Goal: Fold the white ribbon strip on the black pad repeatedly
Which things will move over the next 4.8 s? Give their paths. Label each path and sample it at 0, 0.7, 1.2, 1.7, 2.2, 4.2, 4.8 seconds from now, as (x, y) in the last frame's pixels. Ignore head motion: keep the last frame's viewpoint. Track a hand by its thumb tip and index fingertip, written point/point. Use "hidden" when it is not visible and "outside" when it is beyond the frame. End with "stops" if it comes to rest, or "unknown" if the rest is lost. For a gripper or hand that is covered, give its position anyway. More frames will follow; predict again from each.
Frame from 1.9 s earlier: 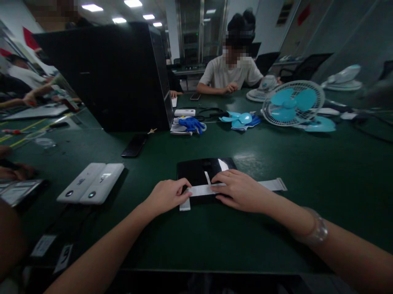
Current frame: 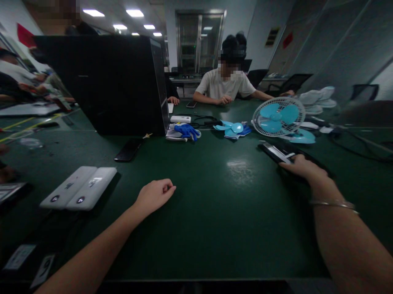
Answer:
white ribbon strip: (290, 162) (281, 158) (275, 155) (221, 190) (221, 201) (221, 206) (218, 214)
black pad: (294, 161) (332, 172) (332, 172) (332, 172) (332, 172) (249, 158) (198, 187)
left hand: (175, 187)/(171, 192) (175, 188)/(172, 192) (175, 182)/(174, 189) (181, 189)/(185, 188) (183, 199)/(182, 198) (183, 206)/(183, 210) (182, 214)/(183, 217)

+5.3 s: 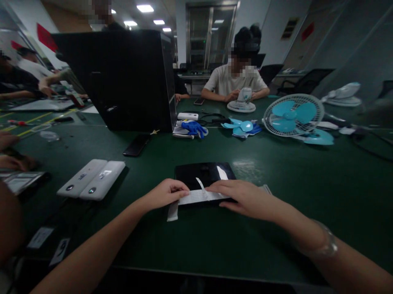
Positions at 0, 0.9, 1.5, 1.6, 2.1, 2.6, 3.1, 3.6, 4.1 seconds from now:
white ribbon strip: (220, 194) (221, 189) (221, 191) (220, 191) (222, 193) (222, 194) (222, 193) (222, 193) (245, 174)
black pad: (206, 182) (206, 182) (206, 182) (206, 182) (206, 182) (206, 182) (206, 182) (204, 183) (235, 165)
left hand: (189, 194)/(191, 197) (189, 193)/(198, 188) (189, 196)/(196, 192) (188, 196)/(196, 192) (187, 196)/(197, 192) (187, 192)/(194, 188) (183, 182)/(183, 185) stops
right hand: (224, 204)/(207, 190) (226, 193)/(209, 190) (220, 202)/(207, 192) (218, 203)/(207, 193) (216, 204)/(206, 196) (219, 200)/(210, 196) (217, 205)/(210, 182) (218, 207)/(209, 181) (237, 179)/(238, 162)

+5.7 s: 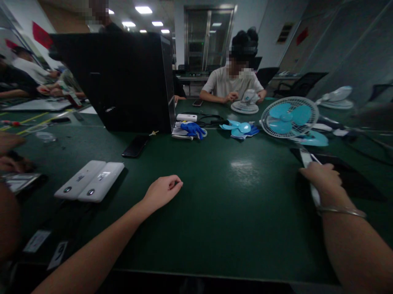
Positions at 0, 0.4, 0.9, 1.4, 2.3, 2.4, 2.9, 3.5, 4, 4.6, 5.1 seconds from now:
white ribbon strip: (311, 173) (242, 163) (222, 196) (225, 196) (228, 202) (228, 202) (218, 209) (220, 208) (220, 197) stops
black pad: (334, 172) (334, 172) (334, 172) (331, 172) (305, 167) (285, 164) (210, 183) (199, 189) stops
left hand: (182, 184)/(181, 187) (177, 174)/(180, 181) (188, 193)/(189, 193) (187, 192)/(186, 192) (187, 202)/(191, 200) (187, 202)/(191, 200) (187, 209)/(179, 212) (187, 203)/(182, 207) (189, 194)/(190, 197) (192, 205)/(198, 204) (192, 206)/(198, 204)
right hand: (300, 166)/(313, 166) (243, 165)/(237, 154) (228, 194)/(216, 179) (297, 156)/(316, 157) (281, 159)/(297, 154) (267, 161)/(277, 152) (221, 204)/(206, 188) (233, 187)/(220, 177) (220, 202)/(205, 199) (221, 207)/(207, 204) (217, 213)/(206, 210)

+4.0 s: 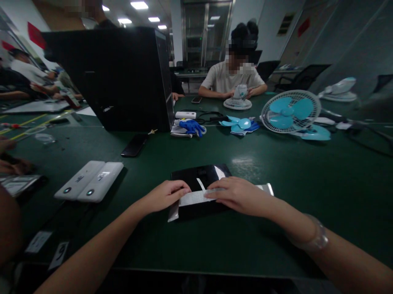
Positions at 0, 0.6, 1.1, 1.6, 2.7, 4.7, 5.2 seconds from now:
white ribbon strip: (220, 194) (221, 196) (222, 196) (221, 197) (245, 171) (320, 165) (253, 155)
black pad: (201, 188) (201, 188) (201, 188) (203, 187) (235, 162) (338, 166) (338, 166)
left hand: (188, 192)/(190, 195) (191, 203)/(198, 202) (192, 204)/(198, 202) (191, 199)/(195, 198) (185, 186)/(180, 193) (184, 186)/(180, 193) (179, 174)/(183, 169)
right hand: (220, 199)/(204, 197) (221, 204)/(207, 202) (217, 211)/(206, 208) (220, 216)/(203, 188) (236, 175)/(236, 163) (308, 162)/(317, 158) (250, 158)/(244, 148)

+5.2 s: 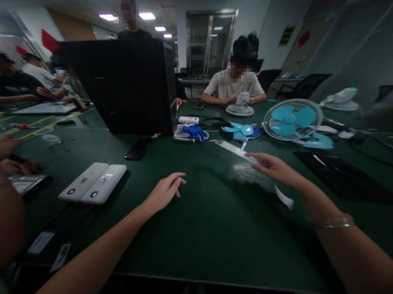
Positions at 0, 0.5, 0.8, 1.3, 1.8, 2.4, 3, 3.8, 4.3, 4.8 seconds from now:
white ribbon strip: (255, 162) (228, 199) (228, 205) (230, 210) (230, 217) (231, 228) (225, 207) (224, 198) stops
black pad: (341, 176) (341, 176) (341, 176) (339, 177) (255, 164) (208, 188) stops
left hand: (182, 179)/(185, 174) (190, 198)/(194, 193) (191, 201)/(194, 198) (191, 205)/(195, 200) (191, 213)/(192, 209) (191, 220)/(187, 217) (190, 202)/(189, 202) (190, 198)/(190, 194) (191, 198)/(188, 194) (185, 182)/(182, 188)
right hand: (253, 165)/(247, 155) (238, 206)/(221, 188) (276, 160)/(288, 150) (310, 162)/(328, 166) (250, 172)/(250, 157) (217, 213)/(204, 185) (232, 200)/(218, 184) (221, 203)/(208, 200) (219, 208)/(207, 199) (219, 210)/(209, 204)

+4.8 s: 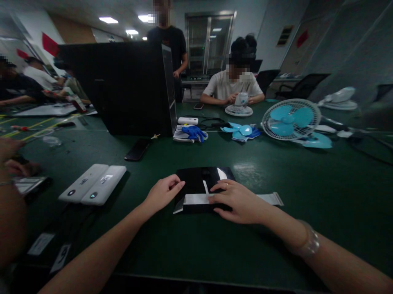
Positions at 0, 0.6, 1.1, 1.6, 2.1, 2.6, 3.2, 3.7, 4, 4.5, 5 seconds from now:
white ribbon strip: (223, 198) (224, 198) (223, 199) (238, 183) (289, 168) (302, 169) (319, 169) (289, 157) (231, 174) (227, 203) (227, 205)
black pad: (207, 188) (207, 188) (207, 188) (223, 173) (288, 164) (306, 167) (332, 171) stops
left hand: (185, 183)/(181, 188) (183, 183)/(179, 188) (185, 184)/(181, 189) (184, 184)/(180, 189) (185, 185)/(181, 190) (184, 185)/(180, 190) (184, 185)/(180, 190) (183, 183)/(182, 187) (177, 171)/(185, 176) (189, 199)/(191, 197) (189, 202)/(191, 199)
right hand: (218, 210)/(209, 204) (222, 207)/(215, 192) (222, 211)/(214, 190) (233, 190)/(231, 172) (279, 166)/(293, 164) unknown

